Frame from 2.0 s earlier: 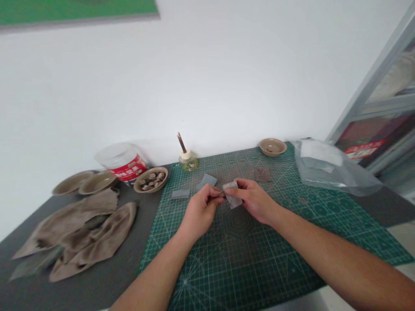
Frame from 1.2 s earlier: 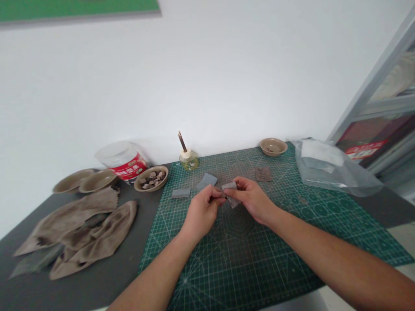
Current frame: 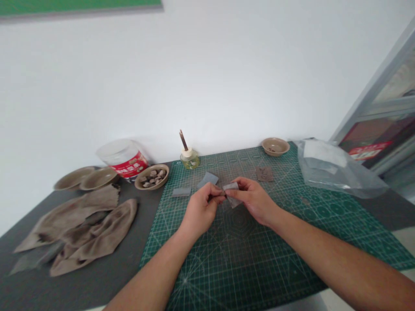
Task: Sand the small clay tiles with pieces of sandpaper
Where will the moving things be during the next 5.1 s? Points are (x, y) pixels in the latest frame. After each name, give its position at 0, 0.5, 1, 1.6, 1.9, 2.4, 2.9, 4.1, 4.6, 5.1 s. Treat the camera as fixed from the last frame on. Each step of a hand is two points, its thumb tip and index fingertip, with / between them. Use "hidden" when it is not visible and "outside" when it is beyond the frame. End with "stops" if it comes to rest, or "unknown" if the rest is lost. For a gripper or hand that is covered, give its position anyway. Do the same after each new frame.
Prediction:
worn gray sandpaper piece: (233, 194) (232, 195) (237, 184) (232, 183) (238, 184) (227, 196) (226, 199) (230, 200) (228, 198) (233, 192)
left hand: (221, 198)/(221, 200) (221, 200)/(221, 202) (224, 195)/(224, 190) (223, 192)/(217, 187) (221, 193)/(220, 189) (221, 193)/(219, 191) (220, 193)/(218, 194) (222, 196)/(216, 195) (221, 195)/(217, 198) (217, 191)/(214, 186)
right hand: (227, 191)/(229, 189) (227, 193)/(229, 191) (233, 181)/(237, 173) (228, 192)/(231, 178) (231, 189)/(233, 186) (232, 198)/(219, 187) (235, 201)/(217, 185) (232, 201)/(218, 189) (235, 204)/(218, 186) (235, 194)/(222, 181)

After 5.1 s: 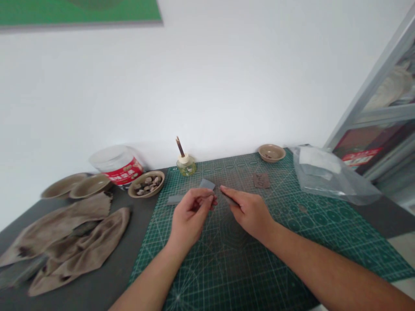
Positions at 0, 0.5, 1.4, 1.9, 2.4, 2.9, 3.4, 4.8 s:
worn gray sandpaper piece: (230, 200) (226, 209) (226, 209) (228, 202) (225, 212) (231, 202) (226, 211) (227, 203)
left hand: (214, 199)/(210, 194) (219, 204)/(217, 204) (219, 204)/(217, 209) (219, 202)/(212, 203) (220, 205)/(214, 210) (217, 201)/(211, 205) (218, 204)/(215, 210) (218, 203)/(212, 206)
right hand: (232, 202)/(219, 188) (232, 209)/(214, 193) (233, 211)/(215, 195) (233, 206)/(220, 189) (231, 212)/(214, 196) (233, 204)/(219, 187) (230, 212)/(213, 196) (231, 205)/(218, 192)

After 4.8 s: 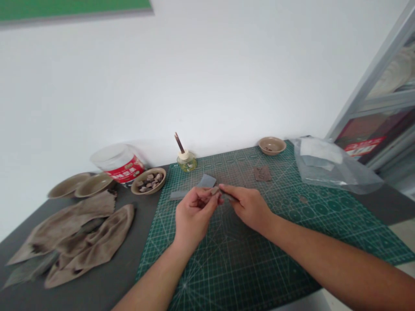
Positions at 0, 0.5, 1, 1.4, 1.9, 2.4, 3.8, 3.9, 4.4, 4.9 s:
small brown clay tile: (217, 192) (218, 191) (217, 195) (216, 194) (216, 190) (225, 193) (234, 210) (232, 206) (233, 216) (235, 205)
worn gray sandpaper piece: (228, 197) (234, 188) (227, 201) (226, 200) (225, 203) (230, 207) (229, 214) (229, 214) (227, 212) (230, 212)
left hand: (219, 196)/(213, 200) (223, 195)/(217, 190) (221, 199)/(219, 196) (219, 196)/(218, 198) (219, 195)/(215, 191) (224, 196)/(223, 198) (231, 224)/(231, 206) (231, 224)/(231, 205) stops
right hand: (231, 198)/(218, 186) (234, 192)/(223, 179) (228, 202)/(215, 189) (231, 203)/(215, 188) (225, 203)/(225, 184) (228, 199)/(224, 192) (236, 218)/(237, 220) (235, 215)/(236, 216) (235, 221)/(237, 222) (234, 213)/(236, 214)

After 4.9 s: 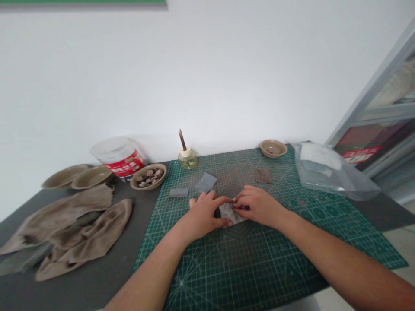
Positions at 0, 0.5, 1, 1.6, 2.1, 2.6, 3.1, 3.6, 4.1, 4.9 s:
small brown clay tile: (234, 206) (232, 213) (237, 207) (233, 215) (235, 207) (229, 207) (237, 211) (231, 208) (232, 216) (231, 217)
right hand: (233, 213)/(235, 215) (234, 217)/(236, 219) (238, 215)/(237, 216) (237, 221)/(236, 223) (237, 214)/(236, 215) (233, 215)/(233, 216) (236, 216)/(236, 218) (234, 216)/(236, 219) (233, 220)/(235, 222) (233, 221)/(235, 222)

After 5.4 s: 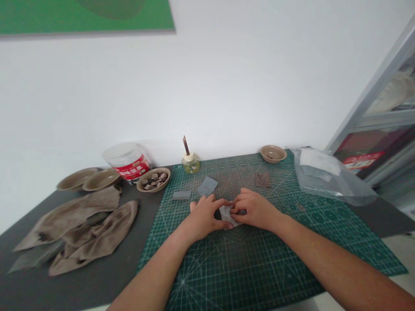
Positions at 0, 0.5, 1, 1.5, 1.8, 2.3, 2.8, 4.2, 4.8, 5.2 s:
small brown clay tile: (231, 212) (232, 220) (231, 210) (230, 201) (225, 198) (225, 199) (219, 194) hidden hidden hidden
worn gray sandpaper piece: (228, 216) (227, 214) (228, 217) (234, 217) (231, 215) (234, 208) (244, 199) (227, 176) stops
blue-gray square sandpaper piece: (207, 187) (207, 187) (207, 187) (207, 187) (207, 187) (207, 187) (207, 187) (201, 189) (197, 188) (207, 188)
left hand: (232, 229)/(231, 207) (233, 230)/(231, 206) (233, 230)/(231, 207) (230, 206)/(232, 203) (226, 201)/(225, 196) (226, 204)/(227, 199) (219, 198)/(218, 194) (193, 181)/(190, 182) (194, 182)/(192, 184) (205, 184)/(203, 185)
right hand: (232, 220)/(235, 221) (233, 223)/(235, 225) (234, 220)/(235, 221) (232, 202)/(234, 198) (237, 229)/(230, 208) (237, 205)/(237, 201) (240, 206)/(239, 201) (204, 201)/(204, 182) (205, 188)/(205, 181) (223, 190)/(218, 182)

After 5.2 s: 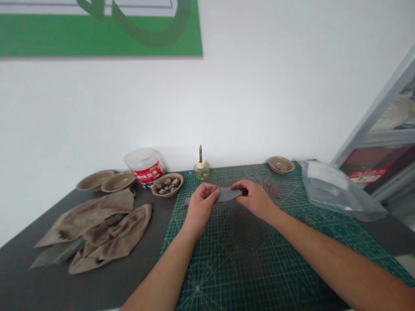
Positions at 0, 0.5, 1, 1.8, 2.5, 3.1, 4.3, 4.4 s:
small brown clay tile: hidden (229, 197) (230, 201) (234, 202) (234, 201) (231, 199) (235, 203) (235, 204)
blue-gray square sandpaper piece: (228, 194) (247, 197) (240, 198) (242, 200) (250, 192) (248, 190) (242, 197) (243, 198)
left hand: (220, 191)/(217, 191) (232, 198)/(228, 196) (233, 203)/(232, 201) (232, 207)/(232, 207) (234, 205)/(232, 205) (232, 203)/(229, 204) (236, 207)/(233, 210) (236, 207)/(233, 210)
right hand: (236, 198)/(231, 189) (243, 203)/(237, 197) (235, 203)/(237, 196) (237, 198)/(238, 199) (245, 189)/(245, 188) (244, 194)/(248, 183) (238, 199)/(238, 201) (238, 200)/(238, 202)

